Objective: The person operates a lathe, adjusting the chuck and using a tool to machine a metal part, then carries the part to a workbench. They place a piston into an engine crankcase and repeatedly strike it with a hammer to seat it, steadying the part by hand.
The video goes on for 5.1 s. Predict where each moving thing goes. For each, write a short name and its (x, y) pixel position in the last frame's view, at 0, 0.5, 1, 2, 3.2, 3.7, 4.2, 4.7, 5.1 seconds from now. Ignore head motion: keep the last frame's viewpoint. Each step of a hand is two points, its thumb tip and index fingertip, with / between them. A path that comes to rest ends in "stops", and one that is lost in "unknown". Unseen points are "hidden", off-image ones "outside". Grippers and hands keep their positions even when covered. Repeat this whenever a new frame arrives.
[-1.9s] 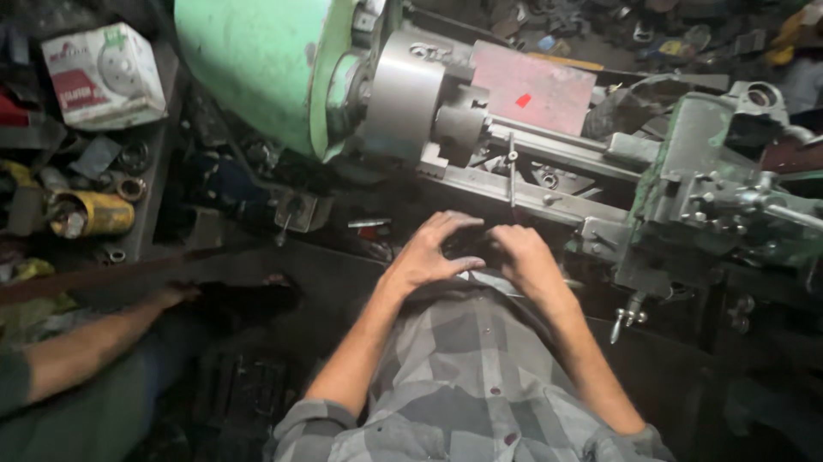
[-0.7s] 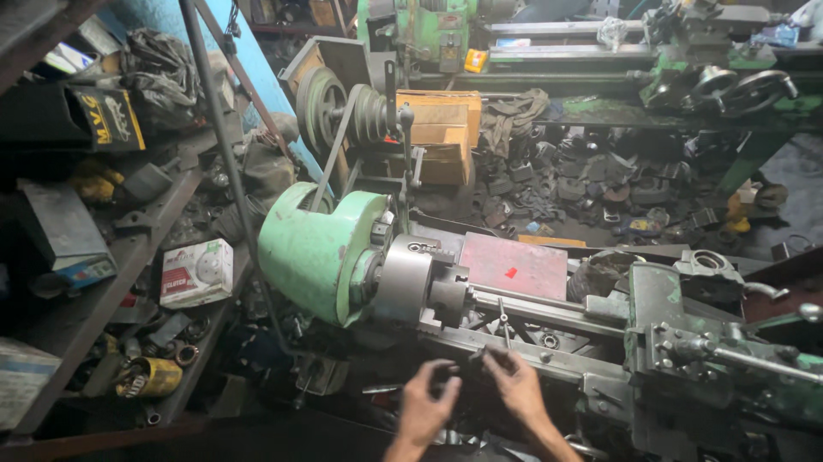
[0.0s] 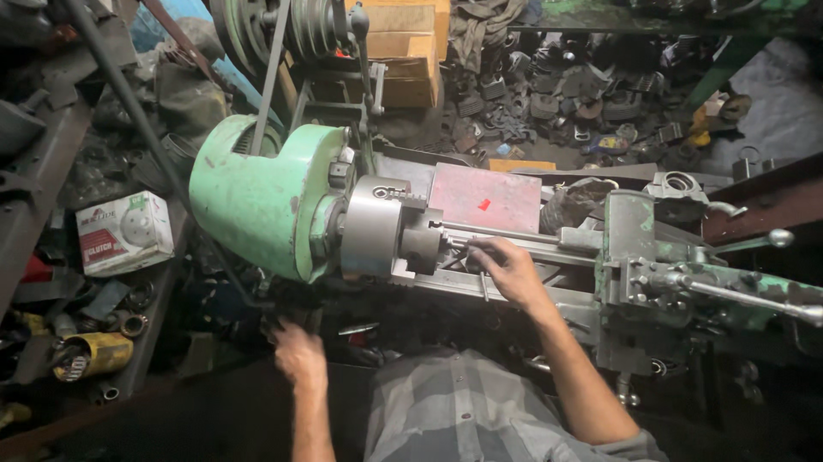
small dark piece of emery cloth: (471, 253) (458, 250) (454, 246) (455, 241) (452, 239) (462, 237) (446, 240) stops
left hand: (315, 330)/(279, 311) (317, 313)/(272, 302) (319, 310)/(274, 301) (318, 306)/(273, 298) (318, 303)/(275, 297) (314, 310)/(272, 301) (313, 308)/(271, 300) (314, 306)/(265, 303) (310, 307)/(258, 304)
right hand: (476, 255)/(473, 242) (465, 254)/(465, 242) (460, 253)/(461, 240) (458, 249)/(458, 239) (461, 246)/(460, 235) (469, 242)/(468, 230) (451, 247)/(453, 234) stops

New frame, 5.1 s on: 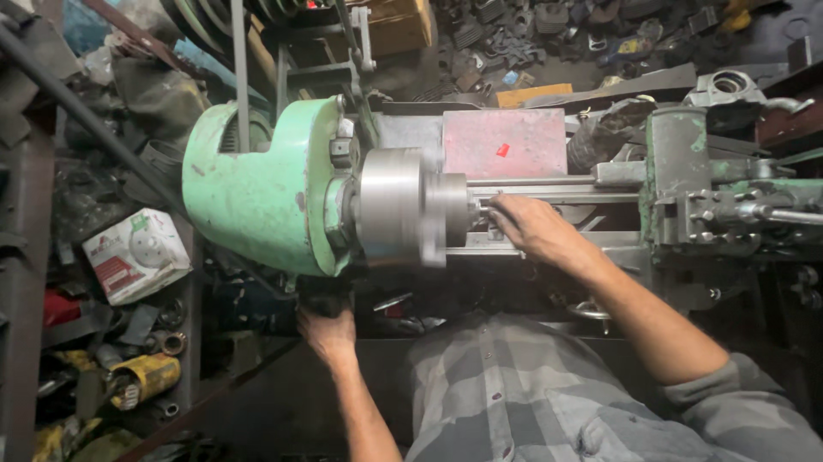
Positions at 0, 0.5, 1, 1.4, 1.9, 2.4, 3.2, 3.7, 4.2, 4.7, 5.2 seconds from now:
left hand: (349, 295)/(296, 299) (351, 293)/(299, 302) (351, 292)/(301, 297) (352, 293)/(303, 298) (299, 361)/(292, 360) (417, 336)/(434, 334) (571, 364)/(569, 348) (496, 360)/(491, 347) (308, 320)/(303, 322) (355, 291)/(306, 290) (354, 294)/(305, 300)

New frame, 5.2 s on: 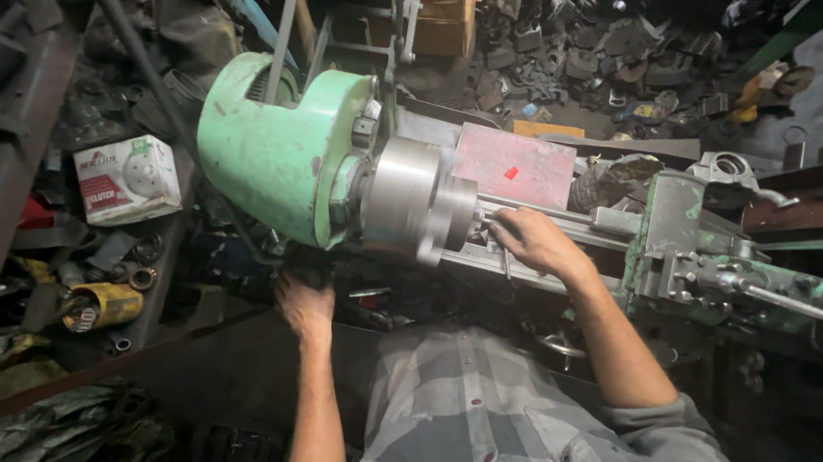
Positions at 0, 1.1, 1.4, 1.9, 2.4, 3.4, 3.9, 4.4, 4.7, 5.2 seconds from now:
small dark piece of emery cloth: (490, 222) (522, 227) (499, 224) (487, 225) stops
right hand: (492, 230)/(493, 220) (523, 236)/(521, 226) (500, 233)/(502, 220) (490, 235)/(492, 218) stops

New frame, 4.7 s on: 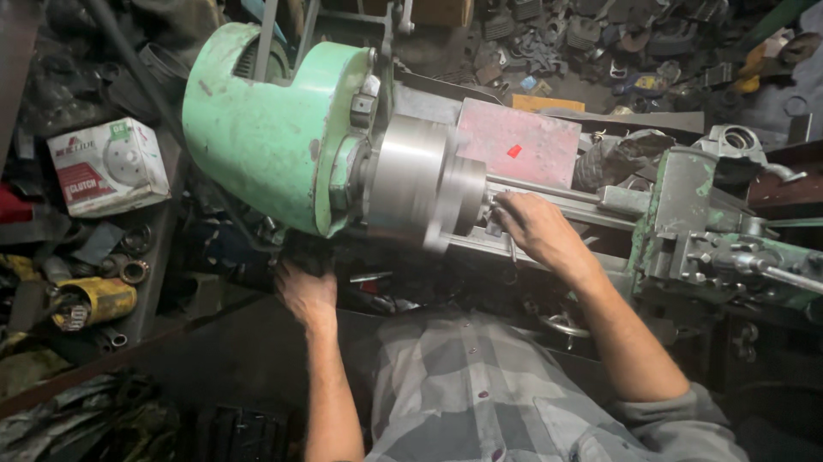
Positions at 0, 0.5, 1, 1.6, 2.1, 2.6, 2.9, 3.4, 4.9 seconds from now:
small dark piece of emery cloth: (495, 204) (496, 205) (498, 206) (494, 205) (496, 203) (488, 202) (508, 218) (495, 206) (495, 203)
right hand: (500, 217)/(498, 199) (502, 214)/(500, 198) (502, 214)/(502, 200) (499, 216)/(498, 199) (496, 217)/(497, 199) (489, 216)/(491, 199) (510, 228)/(509, 217) (500, 217)/(498, 203) (496, 213)/(497, 201)

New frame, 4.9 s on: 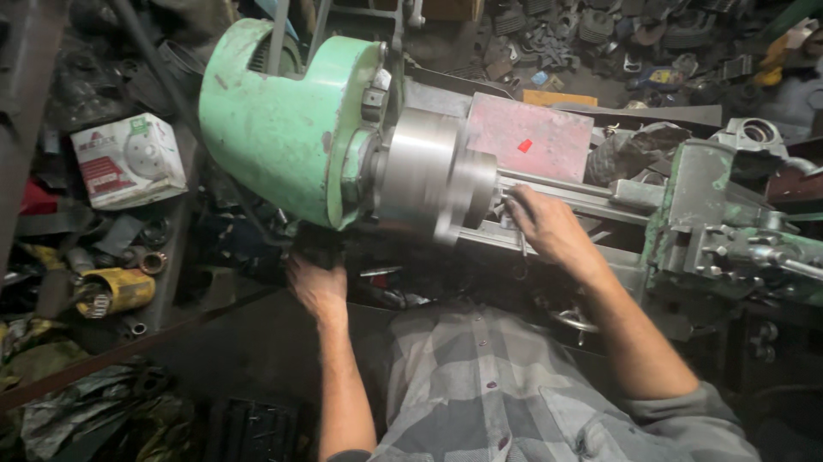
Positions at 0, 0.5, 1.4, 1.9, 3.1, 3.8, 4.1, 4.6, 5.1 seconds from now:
small dark piece of emery cloth: (507, 196) (506, 197) (510, 266) (445, 297) hidden hidden hidden hidden hidden
grey-green piece of sandpaper: hidden hidden hidden hidden hidden (416, 282) (482, 285) (531, 238) (514, 198)
left hand: (344, 243)/(288, 240) (342, 241)/(289, 240) (348, 240)/(288, 236) (340, 253)/(288, 228) (307, 239)/(278, 223) (315, 247)/(274, 225) (341, 253)/(290, 229) (349, 238)/(293, 227) (346, 239)/(293, 228)
right hand: (507, 207)/(508, 195) (509, 207)/(509, 195) (502, 262)/(507, 260) (423, 296)/(434, 279) (326, 248)/(328, 256) (402, 296)/(402, 283) (466, 285)/(473, 262) (516, 242)/(524, 209) (500, 203)/(501, 177)

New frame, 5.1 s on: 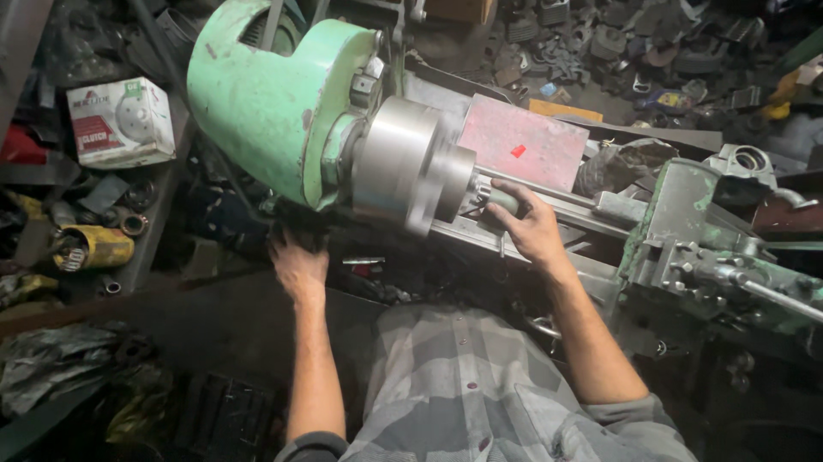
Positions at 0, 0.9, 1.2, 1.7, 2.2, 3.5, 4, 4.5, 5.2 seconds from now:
grey-green piece of sandpaper: (499, 200) (486, 200) (484, 197) (481, 195) (488, 197) (481, 191) (480, 194) (485, 200) (408, 272)
left hand: (331, 225)/(279, 209) (327, 227)/(276, 210) (326, 228)/(278, 213) (325, 226)/(277, 211) (325, 226)/(275, 207) (329, 232)/(280, 209) (329, 233)/(277, 208) (328, 228)/(273, 204) (316, 238)/(275, 211)
right hand: (484, 203)/(489, 178) (486, 207)/(490, 194) (481, 204)/(484, 188) (474, 198)/(474, 182) (478, 197)/(480, 184) (473, 195)/(474, 183) (471, 196)/(473, 184) (472, 195)/(475, 183) (384, 258)/(405, 268)

